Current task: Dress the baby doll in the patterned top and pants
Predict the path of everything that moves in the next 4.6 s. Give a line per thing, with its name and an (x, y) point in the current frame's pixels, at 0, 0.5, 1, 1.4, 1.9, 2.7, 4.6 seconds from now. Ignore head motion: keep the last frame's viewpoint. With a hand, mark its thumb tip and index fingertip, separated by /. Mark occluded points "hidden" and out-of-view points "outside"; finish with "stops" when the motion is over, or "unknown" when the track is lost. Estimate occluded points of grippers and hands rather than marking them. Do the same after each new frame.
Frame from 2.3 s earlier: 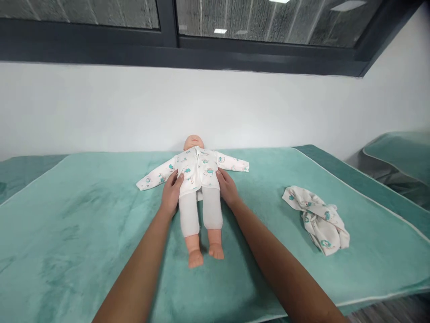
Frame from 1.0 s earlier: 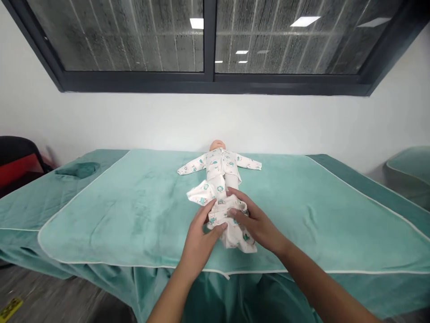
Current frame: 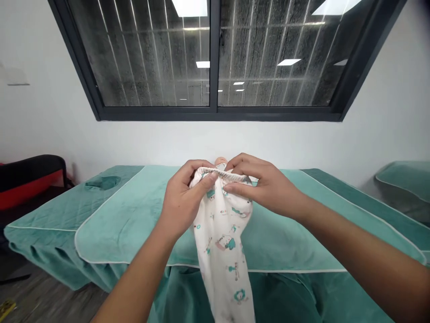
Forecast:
white patterned baby pants: (223, 233) (219, 203) (235, 227) (223, 238) (225, 232) (237, 213) (236, 192)
left hand: (216, 174)/(215, 172) (218, 188)/(213, 192) (233, 211)/(238, 211) (225, 214)/(231, 216) (222, 220)/(222, 212) (245, 202)/(246, 200) (230, 181)/(232, 176)
right hand: (226, 183)/(224, 180) (232, 203)/(232, 208) (239, 175)/(227, 182) (235, 239)/(226, 236) (232, 233)/(224, 235) (248, 203)/(245, 202) (246, 179)/(244, 179)

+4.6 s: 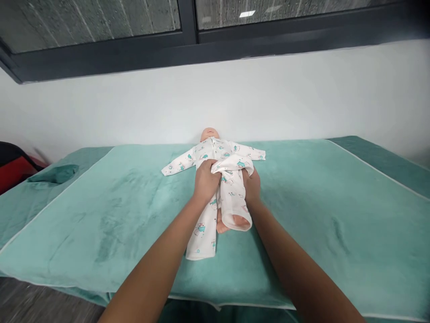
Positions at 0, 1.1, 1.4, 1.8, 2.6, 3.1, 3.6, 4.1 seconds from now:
white patterned baby pants: (222, 197) (219, 198) (219, 195) (215, 195) (212, 197) (211, 200) (212, 197) (218, 195)
left hand: (216, 173)/(220, 165) (218, 183)/(222, 174) (214, 173)/(217, 171) (211, 179)/(211, 170) (206, 167)/(208, 166) (205, 166)/(206, 170) (207, 170)/(209, 163) (220, 186)/(220, 180)
right hand: (243, 167)/(240, 165) (237, 167)/(236, 167) (232, 179)/(232, 171) (231, 180)/(230, 166) (224, 165)/(218, 162) (213, 187)/(208, 179) (215, 187)/(209, 180) (219, 173)/(214, 168)

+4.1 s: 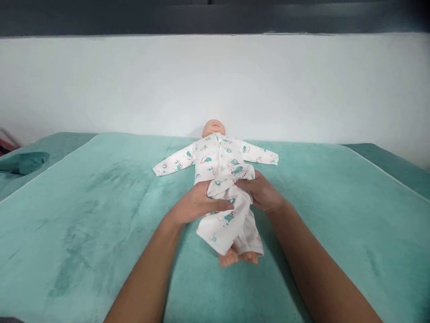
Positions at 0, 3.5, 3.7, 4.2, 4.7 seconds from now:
white patterned baby pants: (230, 214) (211, 235) (214, 226) (214, 224) (219, 219)
left hand: (234, 203)/(232, 192) (194, 215)/(193, 211) (196, 208)/(194, 202) (186, 211)/(184, 200) (240, 270)/(239, 253)

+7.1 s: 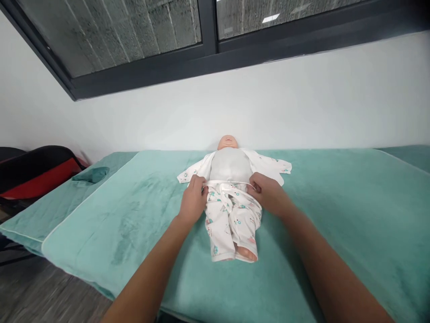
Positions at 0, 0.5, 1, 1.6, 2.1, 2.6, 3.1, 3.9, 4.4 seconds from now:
left hand: (204, 190)/(208, 188) (212, 197)/(212, 200) (210, 211)/(209, 204) (203, 188)/(199, 190) (205, 186)/(206, 179) (214, 181)/(210, 182) (210, 167)/(207, 173) (208, 182)/(213, 175) (209, 184)/(211, 177)
right hand: (249, 189)/(256, 191) (251, 190)/(251, 188) (252, 198)/(251, 194) (250, 187)/(243, 182) (249, 177)/(248, 181) (244, 176)/(242, 178) (235, 159)/(238, 165) (246, 176)/(246, 177) (245, 177)/(245, 180)

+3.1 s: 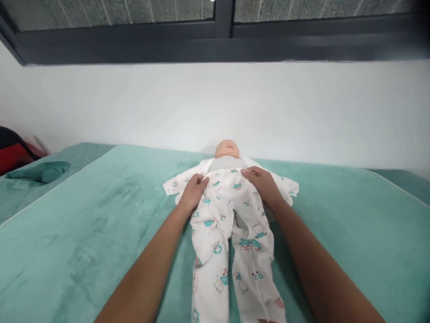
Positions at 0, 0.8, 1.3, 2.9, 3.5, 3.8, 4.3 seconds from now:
left hand: (209, 178)/(205, 184) (206, 198)/(213, 188) (209, 202)/(210, 191) (216, 189)/(213, 187) (208, 176)/(209, 178) (209, 175)/(210, 176) (207, 163)/(206, 167)
right hand: (242, 171)/(243, 178) (255, 195)/(253, 195) (254, 197)/(253, 198) (256, 189)/(262, 189) (254, 181)/(251, 178) (250, 171)/(253, 176) (239, 166)/(240, 169)

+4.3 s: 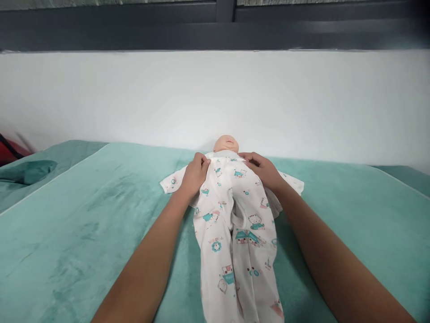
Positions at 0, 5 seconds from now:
right hand: (243, 163)/(245, 167) (244, 187)/(245, 186)

